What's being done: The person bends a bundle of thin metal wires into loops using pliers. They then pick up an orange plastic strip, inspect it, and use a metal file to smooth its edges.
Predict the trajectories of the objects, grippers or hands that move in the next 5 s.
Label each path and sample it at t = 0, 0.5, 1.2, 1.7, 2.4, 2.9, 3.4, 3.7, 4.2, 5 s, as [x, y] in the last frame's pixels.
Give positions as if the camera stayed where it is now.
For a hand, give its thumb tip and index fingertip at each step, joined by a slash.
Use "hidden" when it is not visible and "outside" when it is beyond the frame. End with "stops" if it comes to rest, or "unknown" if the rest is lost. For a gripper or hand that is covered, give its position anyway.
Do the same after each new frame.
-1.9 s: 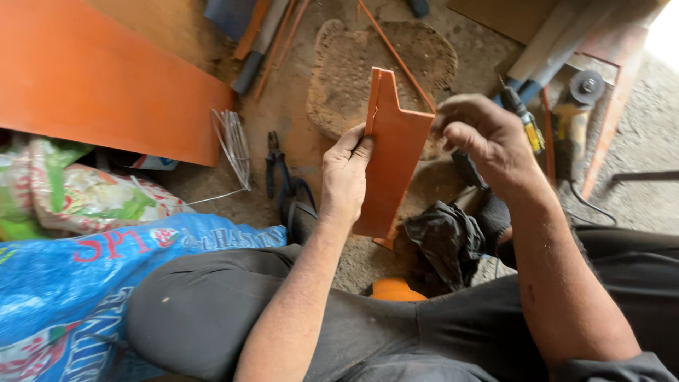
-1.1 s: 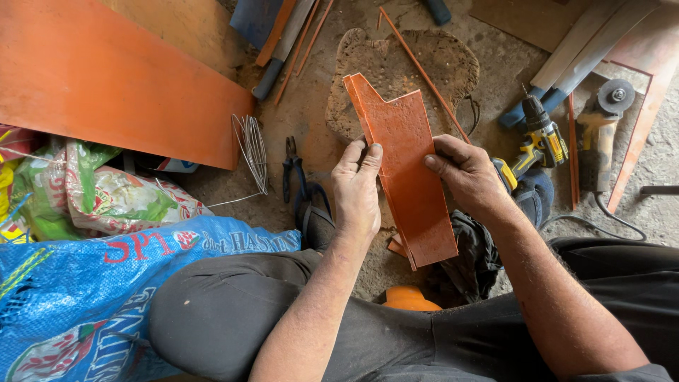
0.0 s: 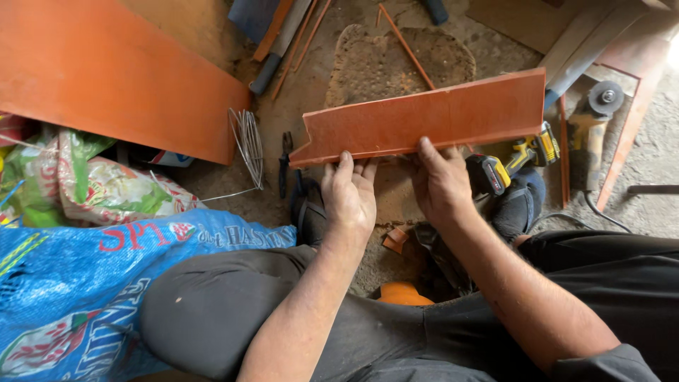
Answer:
notched orange plastic panel: [422, 120] [391, 95] [362, 88] [361, 88] [357, 79] [380, 61] [351, 97] [349, 108] [355, 112] [341, 107]
machete with blue handle: [435, 11] [435, 11] [435, 11] outside outside [446, 67] [374, 89] [370, 90] [453, 96] [401, 111]
narrow orange plastic strip: [408, 150] [413, 112] [379, 96] [398, 92] stops
left hand: [343, 153]/[337, 139] [370, 142]/[360, 136] [371, 146]/[367, 138] [375, 134]/[367, 136] [375, 131]/[375, 115] [393, 144]/[386, 105] [388, 165]/[382, 105] [370, 143]/[381, 109] [378, 142]/[379, 112] [317, 119]/[348, 93]
right hand: [423, 138]/[418, 126] [405, 86]/[402, 76] [373, 76]/[379, 67] [420, 4]/outside [472, 20]/outside [464, 222]/[467, 184] [443, 238]/[445, 214] [438, 240]/[443, 209] [456, 245]/[469, 210] [440, 257]/[442, 227]

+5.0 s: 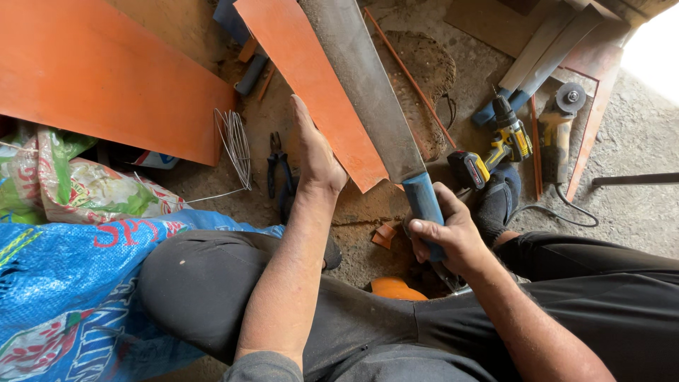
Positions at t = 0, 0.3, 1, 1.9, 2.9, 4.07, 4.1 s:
notched orange plastic panel: [316, 90] [311, 116] [285, 112] [313, 109] [310, 121] [329, 109] [330, 110]
machete with blue handle: [371, 90] [330, 100] [397, 92] [358, 99] [330, 105] [357, 109] [357, 109]
left hand: [292, 100]/[323, 79] [290, 104]/[340, 80] [294, 106]/[318, 76] [273, 101]/[316, 80] [276, 102]/[320, 68] [348, 116]/[352, 108] [349, 117]/[353, 109]
right hand: [415, 226]/[416, 200] [400, 239]/[397, 211] [442, 235]/[434, 194] [412, 227]/[406, 208] [402, 216]/[399, 212] [400, 207]/[400, 208] [400, 207]/[401, 208]

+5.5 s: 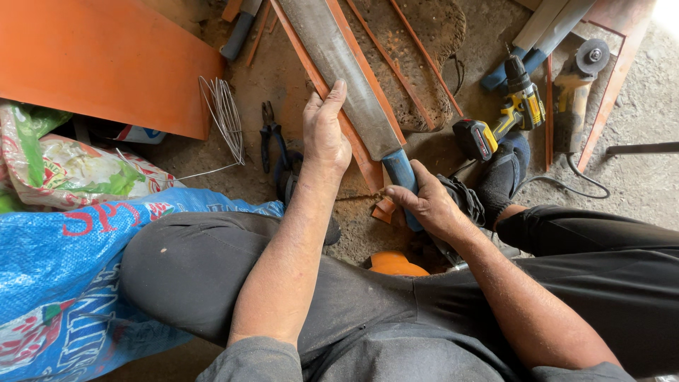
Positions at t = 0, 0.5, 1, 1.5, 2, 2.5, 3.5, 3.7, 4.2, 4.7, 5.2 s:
notched orange plastic panel: [318, 80] [318, 83] [324, 85] [338, 80] [335, 77] [336, 81] stops
left hand: [338, 83]/[341, 74] [337, 85]/[340, 78] [344, 98]/[343, 88] [353, 113]/[348, 99] [369, 129]/[362, 128] [372, 131]/[372, 132] stops
right hand: [388, 188]/[395, 180] [385, 192]/[398, 178] [388, 184]/[396, 171] [390, 170]/[396, 160] [387, 166]/[395, 158] [387, 166]/[398, 157] stops

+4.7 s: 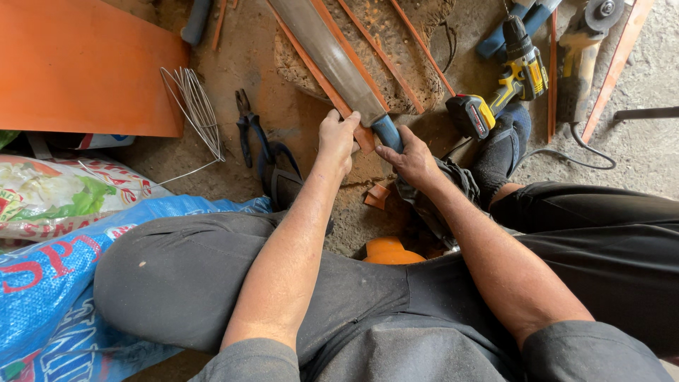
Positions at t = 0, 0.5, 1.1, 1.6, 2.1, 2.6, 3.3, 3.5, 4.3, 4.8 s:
narrow orange plastic strip: [376, 49] [376, 49] [376, 49] [376, 49] [347, 15] [340, 32] [340, 36] [340, 37] [346, 44] [346, 44]
left hand: [357, 111]/[357, 108] [358, 112]/[356, 108] [359, 113]/[358, 110] [359, 112]/[351, 107] [360, 112]/[339, 109] [363, 113]/[343, 111] [362, 115]/[339, 112] [363, 116]/[339, 113] [359, 110]/[357, 107] [362, 113]/[349, 111]
right hand: [376, 148]/[391, 138] [376, 147]/[392, 140] [379, 146]/[393, 143] [432, 109]/[440, 103] [406, 95]/[412, 84] [389, 103]/[393, 96] [386, 103]/[391, 96] [385, 104]/[389, 96] [399, 133]/[412, 121] [391, 146]/[410, 119]

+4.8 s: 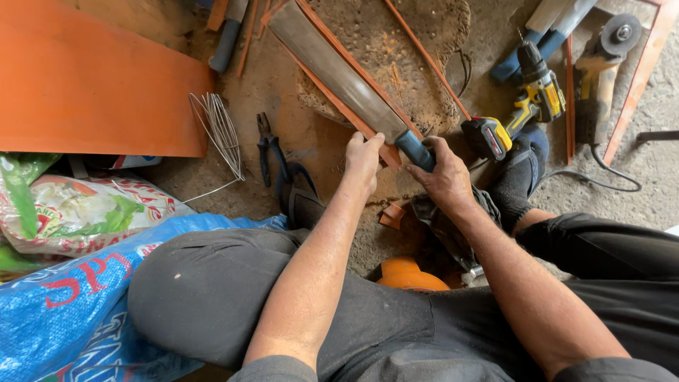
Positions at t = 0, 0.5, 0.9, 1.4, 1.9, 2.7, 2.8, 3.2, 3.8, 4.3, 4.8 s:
left hand: [379, 136]/[366, 133] [380, 144]/[379, 133] [375, 131]/[371, 130] [375, 133]/[368, 129] [378, 138]/[376, 136] stops

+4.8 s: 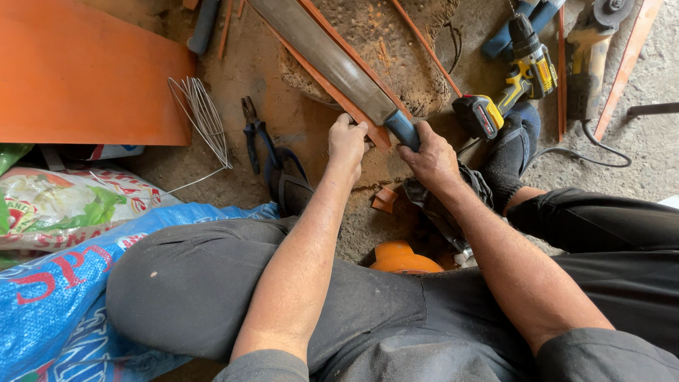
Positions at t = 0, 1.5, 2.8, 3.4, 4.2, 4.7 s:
notched orange plastic panel: [315, 72] [315, 75] [314, 73] [318, 73] [330, 50] [321, 63]
machete with blue handle: [337, 65] [337, 67] [336, 66] [341, 64] [334, 74] [373, 33]
right hand: [400, 150]/[413, 135] [398, 150]/[411, 135] [403, 150]/[414, 136] [404, 149]/[416, 136] [396, 153]/[410, 139] [421, 128]/[436, 113]

